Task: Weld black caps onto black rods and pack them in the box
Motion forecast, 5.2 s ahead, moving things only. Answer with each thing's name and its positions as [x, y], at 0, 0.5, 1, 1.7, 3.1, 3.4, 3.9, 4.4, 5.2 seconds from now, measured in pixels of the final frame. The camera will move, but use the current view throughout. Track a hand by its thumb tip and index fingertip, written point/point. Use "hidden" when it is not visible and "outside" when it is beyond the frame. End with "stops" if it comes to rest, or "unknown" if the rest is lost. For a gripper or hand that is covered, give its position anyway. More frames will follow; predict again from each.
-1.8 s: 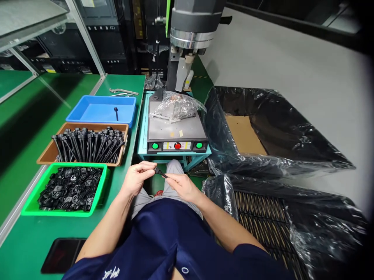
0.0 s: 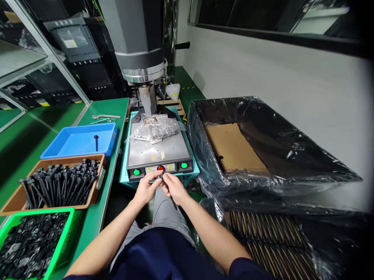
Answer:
clear plastic film: [157, 128] [157, 128] [137, 126] [141, 121] [158, 129] [158, 130] [158, 129] stops
black cap: [161, 177] [166, 135] [155, 123] [150, 120] hidden hidden hidden hidden hidden
black rod: [169, 193] [170, 147] [155, 131] [151, 129] stops
left hand: [159, 179]/[161, 172] [138, 142]/[135, 143] [134, 126]/[130, 119] [132, 118]/[128, 113] [141, 135]/[138, 133] [142, 135]/[139, 134] [142, 131]/[140, 133] [143, 131]/[142, 134] [136, 170]/[129, 163]
right hand: [163, 174]/[160, 179] [163, 134]/[165, 135] [154, 126]/[155, 122] [150, 120]/[150, 120] [181, 124]/[180, 126] [183, 125]/[182, 126] [183, 126]/[182, 125] [185, 126]/[181, 129] [185, 166]/[190, 154]

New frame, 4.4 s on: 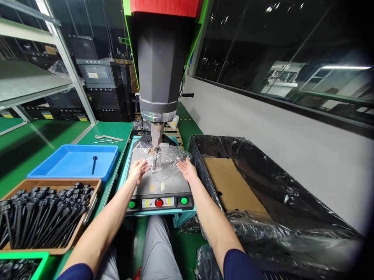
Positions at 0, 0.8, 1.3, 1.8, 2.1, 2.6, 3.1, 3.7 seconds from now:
black rod: [156, 158] [156, 158] [156, 158] [156, 158] [156, 158] [156, 158] [157, 158] [158, 206]
left hand: [147, 159]/[145, 161] [131, 201]/[125, 190] [130, 200]/[124, 191] [147, 164]/[142, 164] [151, 160]/[147, 159] [151, 155]/[146, 152] [142, 149]/[136, 145] [133, 176]/[130, 170]
right hand: [187, 158]/[183, 160] [185, 201]/[190, 188] [184, 200]/[191, 188] [178, 188]/[176, 186] [144, 186]/[141, 183] [157, 154]/[160, 148] [156, 153]/[159, 150] [147, 203]/[153, 192]

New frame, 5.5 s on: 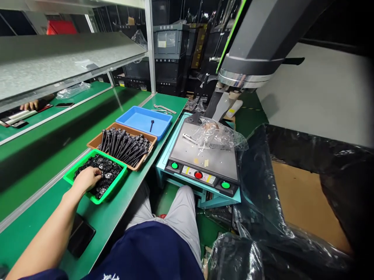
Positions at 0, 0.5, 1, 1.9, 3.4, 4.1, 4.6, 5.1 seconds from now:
clear plastic film: [219, 136] [219, 136] [219, 136] [219, 136] [219, 136] [215, 137] [214, 132] [211, 130]
black cap: hidden [117, 160] [159, 161] [163, 181] [204, 164] [221, 131] [218, 126] [217, 123]
black rod: hidden hidden hidden [170, 195] [201, 182] [217, 142] hidden hidden
left hand: [102, 176]/[102, 176] [119, 164]/[116, 160] [157, 165]/[157, 158] [161, 180]/[161, 177] [195, 142]/[197, 149] [211, 131]/[196, 121] [212, 127]/[195, 114] [210, 124]/[194, 111]

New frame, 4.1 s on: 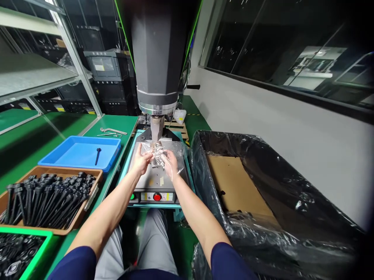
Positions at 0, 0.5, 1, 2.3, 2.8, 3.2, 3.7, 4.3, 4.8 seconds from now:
black cap: [162, 152] [159, 147] [158, 144] hidden hidden hidden hidden hidden hidden
black rod: [163, 161] hidden hidden [155, 154] stops
left hand: [154, 154]/[140, 144] [153, 150]/[138, 139] [151, 147]/[136, 136] [148, 148]/[145, 150] [149, 154]/[146, 153] [144, 159]/[144, 161] [130, 196]/[124, 186] [128, 196]/[124, 186] [132, 181]/[131, 177]
right hand: [161, 156]/[163, 152] [158, 149]/[160, 144] [155, 143]/[154, 141] [174, 146]/[175, 142] [176, 160]/[178, 159] [190, 176]/[193, 174] [183, 197]/[188, 185] [183, 198]/[189, 185] [186, 192]/[188, 186]

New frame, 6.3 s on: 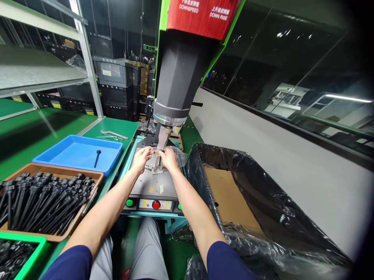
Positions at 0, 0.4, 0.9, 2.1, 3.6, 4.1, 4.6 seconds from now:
black cap: [160, 152] [159, 180] [139, 195] [65, 217] hidden hidden hidden
black rod: [159, 161] [166, 184] [146, 195] [76, 217] hidden hidden hidden
black cap: hidden hidden hidden hidden hidden outside [98, 241]
left hand: [150, 148]/[151, 149] [148, 164]/[147, 166] [138, 203]/[140, 204] [68, 234]/[72, 233] outside outside [98, 253]/[105, 233]
right hand: [160, 153]/[161, 153] [158, 184]/[159, 178] [134, 203]/[137, 192] [51, 228]/[66, 221] unknown

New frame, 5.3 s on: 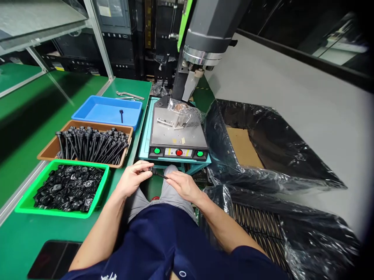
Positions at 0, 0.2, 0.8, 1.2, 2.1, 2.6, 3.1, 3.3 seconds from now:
black cap: [153, 170] [155, 170] [158, 170] [165, 172] [176, 165] [182, 162] [178, 136] [176, 122]
black rod: [164, 177] [165, 177] [170, 176] [174, 178] [184, 172] [185, 171] [182, 150] [176, 135]
left hand: [153, 173]/[155, 165] [155, 173]/[157, 166] [159, 173]/[159, 165] [164, 176]/[167, 168] [178, 172]/[175, 159] [183, 163]/[185, 156] [173, 115]/[169, 115] [176, 102]/[172, 108]
right hand: [168, 179]/[165, 181] [169, 181]/[167, 185] [176, 179]/[171, 182] [181, 181]/[177, 184] [189, 177]/[184, 178] [184, 170]/[178, 169] [178, 134]/[176, 134] [174, 122]/[173, 120]

